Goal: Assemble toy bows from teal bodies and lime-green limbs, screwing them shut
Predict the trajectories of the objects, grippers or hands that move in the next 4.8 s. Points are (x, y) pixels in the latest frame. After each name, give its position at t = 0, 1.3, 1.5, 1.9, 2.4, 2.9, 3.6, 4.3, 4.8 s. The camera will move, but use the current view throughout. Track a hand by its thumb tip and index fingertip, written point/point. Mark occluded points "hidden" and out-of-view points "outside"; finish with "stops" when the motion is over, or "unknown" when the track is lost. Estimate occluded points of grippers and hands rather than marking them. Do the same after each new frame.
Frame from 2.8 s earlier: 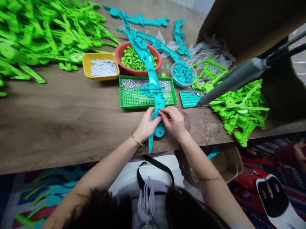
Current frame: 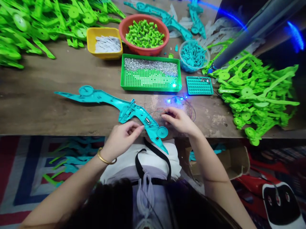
teal toy bow body: (127, 110) (127, 110) (127, 110) (127, 110) (127, 110) (127, 110) (142, 117) stops
thin wire with LEDs: (184, 107) (171, 95) (172, 98) (134, 96) (138, 101) (141, 104) (170, 102) (168, 101) (167, 100)
left hand: (145, 127)/(143, 129) (173, 109)/(172, 98) (161, 95)/(160, 94) (146, 92)/(143, 87) (139, 104)/(141, 100) (133, 115)/(135, 114) (144, 129)/(141, 121) (141, 126)/(139, 119) (139, 124)/(138, 119)
right hand: (161, 116)/(162, 118) (168, 76)/(167, 80) (179, 65)/(178, 66) (141, 100)/(137, 95) (143, 104)/(140, 104) (143, 112)/(143, 112) (158, 115)/(160, 120) (153, 116)/(155, 119) (148, 116)/(150, 119)

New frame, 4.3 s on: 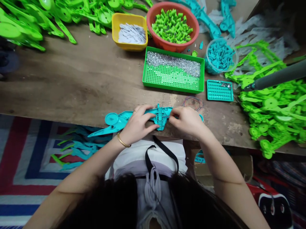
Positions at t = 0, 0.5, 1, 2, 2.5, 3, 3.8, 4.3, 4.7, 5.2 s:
teal toy bow body: (161, 116) (159, 116) (157, 116) (157, 114) (157, 114) (159, 119) (170, 114) (171, 98) (170, 105) (167, 117)
thin wire with LEDs: (191, 104) (190, 103) (192, 106) (186, 102) (163, 105) (163, 110) (149, 108) (161, 96) (178, 100) (180, 111)
left hand: (158, 125)/(156, 118) (157, 123)/(155, 117) (145, 114)/(145, 116) (140, 108)/(140, 110) (136, 105)/(135, 106) (94, 102)/(90, 101) (73, 101)/(69, 102) (73, 100)/(68, 103) (163, 116)/(165, 106) (163, 129)/(163, 119)
right hand: (171, 116)/(172, 120) (166, 116)/(166, 119) (167, 119)/(166, 118) (165, 122)/(162, 120) (180, 113)/(173, 104) (189, 129)/(191, 118) (196, 103)/(194, 105) (225, 106)/(223, 109) (210, 108)/(208, 109) (240, 87)/(238, 89)

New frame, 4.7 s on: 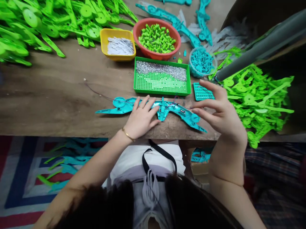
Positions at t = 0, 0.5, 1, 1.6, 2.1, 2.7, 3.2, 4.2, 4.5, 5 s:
teal toy bow body: (162, 108) (160, 120) (160, 119) (163, 121) stops
thin wire with LEDs: (167, 103) (172, 113) (172, 114) (175, 113) (175, 116) (174, 114) (174, 116) (174, 118) (173, 118) (177, 120)
left hand: (157, 120)/(158, 110) (157, 132)/(156, 122) (170, 119)/(169, 117) (170, 119)/(172, 119) (171, 120)/(171, 122) (173, 121)/(174, 120) (172, 120)/(174, 120) (171, 122)/(171, 120) stops
right hand: (196, 108)/(194, 109) (218, 88)/(218, 89) (189, 140)/(187, 142) (175, 126)/(176, 117) (175, 124)/(172, 108) (191, 109)/(188, 106) (170, 124)/(174, 120) (178, 120)/(175, 119) (177, 121)/(174, 116) (219, 104)/(220, 96)

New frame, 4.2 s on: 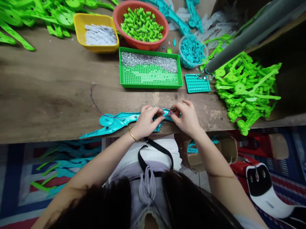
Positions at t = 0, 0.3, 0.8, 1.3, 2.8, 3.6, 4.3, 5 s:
teal toy bow body: (156, 118) (156, 118) (156, 119) (156, 119) (155, 121) (154, 105) stops
thin wire with LEDs: (166, 112) (165, 112) (169, 115) (169, 114) (128, 123) (71, 91) (100, 92) (127, 102)
lime-green bow limb: hidden hidden hidden hidden hidden hidden outside (6, 59)
left hand: (163, 117)/(163, 115) (163, 117)/(163, 115) (163, 118)/(162, 117) (165, 117)/(166, 117) (96, 122)/(102, 121) (71, 104)/(81, 97) outside (66, 75)/(48, 72)
right hand: (171, 114)/(168, 113) (169, 116)/(167, 110) (210, 94)/(211, 87) (195, 103)/(199, 95) (154, 120)/(159, 102) (64, 88)/(70, 91) (125, 76)/(130, 72) (126, 102)/(127, 101)

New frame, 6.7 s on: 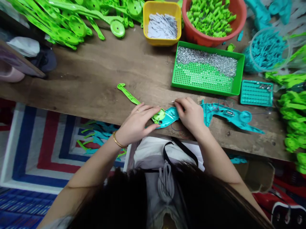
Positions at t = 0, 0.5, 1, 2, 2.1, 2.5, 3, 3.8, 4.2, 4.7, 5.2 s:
thin wire with LEDs: (175, 118) (142, 107) (139, 98) (139, 102) (139, 100) (141, 104) (140, 107) (142, 107) (142, 109) stops
lime-green bow limb: (139, 104) (133, 103) (137, 106) (139, 103) (139, 103) (138, 103) (138, 103) (141, 109) stops
left hand: (159, 124)/(162, 110) (138, 110)/(141, 108) (126, 95)/(128, 98) (131, 98)/(134, 100) (132, 100)/(136, 98) (132, 106)/(140, 98) (138, 107)/(145, 104) (137, 104)/(139, 104) (139, 105)/(139, 107) stops
right hand: (175, 103)/(174, 102) (146, 108)/(145, 109) (146, 102)/(145, 97) (139, 116)/(140, 116) (139, 117)/(140, 117) (143, 112)/(140, 112) (141, 109)/(141, 107) (149, 112)/(148, 114) (149, 112)/(148, 115) (150, 113)/(148, 116) (146, 115)/(149, 115)

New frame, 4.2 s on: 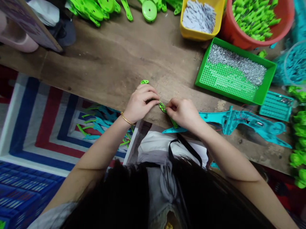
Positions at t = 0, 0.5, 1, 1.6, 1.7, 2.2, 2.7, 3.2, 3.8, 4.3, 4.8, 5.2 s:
thin wire with LEDs: (162, 104) (162, 106) (162, 105) (165, 108) (166, 109) (173, 113) (173, 113) (173, 112) (175, 114) (178, 113) (191, 117) (196, 117)
left hand: (160, 100)/(159, 101) (159, 101)/(158, 103) (160, 101)/(158, 103) (160, 101)/(157, 101) (160, 102)/(158, 102) (163, 119)/(171, 115) (164, 119)/(171, 116) (163, 118)/(171, 116) (164, 119)/(171, 117) (165, 118)/(172, 116) (190, 129)/(191, 120) (192, 131)/(194, 118)
right hand: (168, 108)/(166, 111) (168, 110)/(166, 113) (164, 111)/(166, 111) (170, 117)/(169, 118) (169, 121)/(168, 121) (181, 116)/(180, 118) (176, 119)/(173, 119) (179, 116)/(177, 117) (183, 116)/(183, 118) (191, 117)/(190, 118) (193, 118)/(191, 119) (199, 119)/(197, 112)

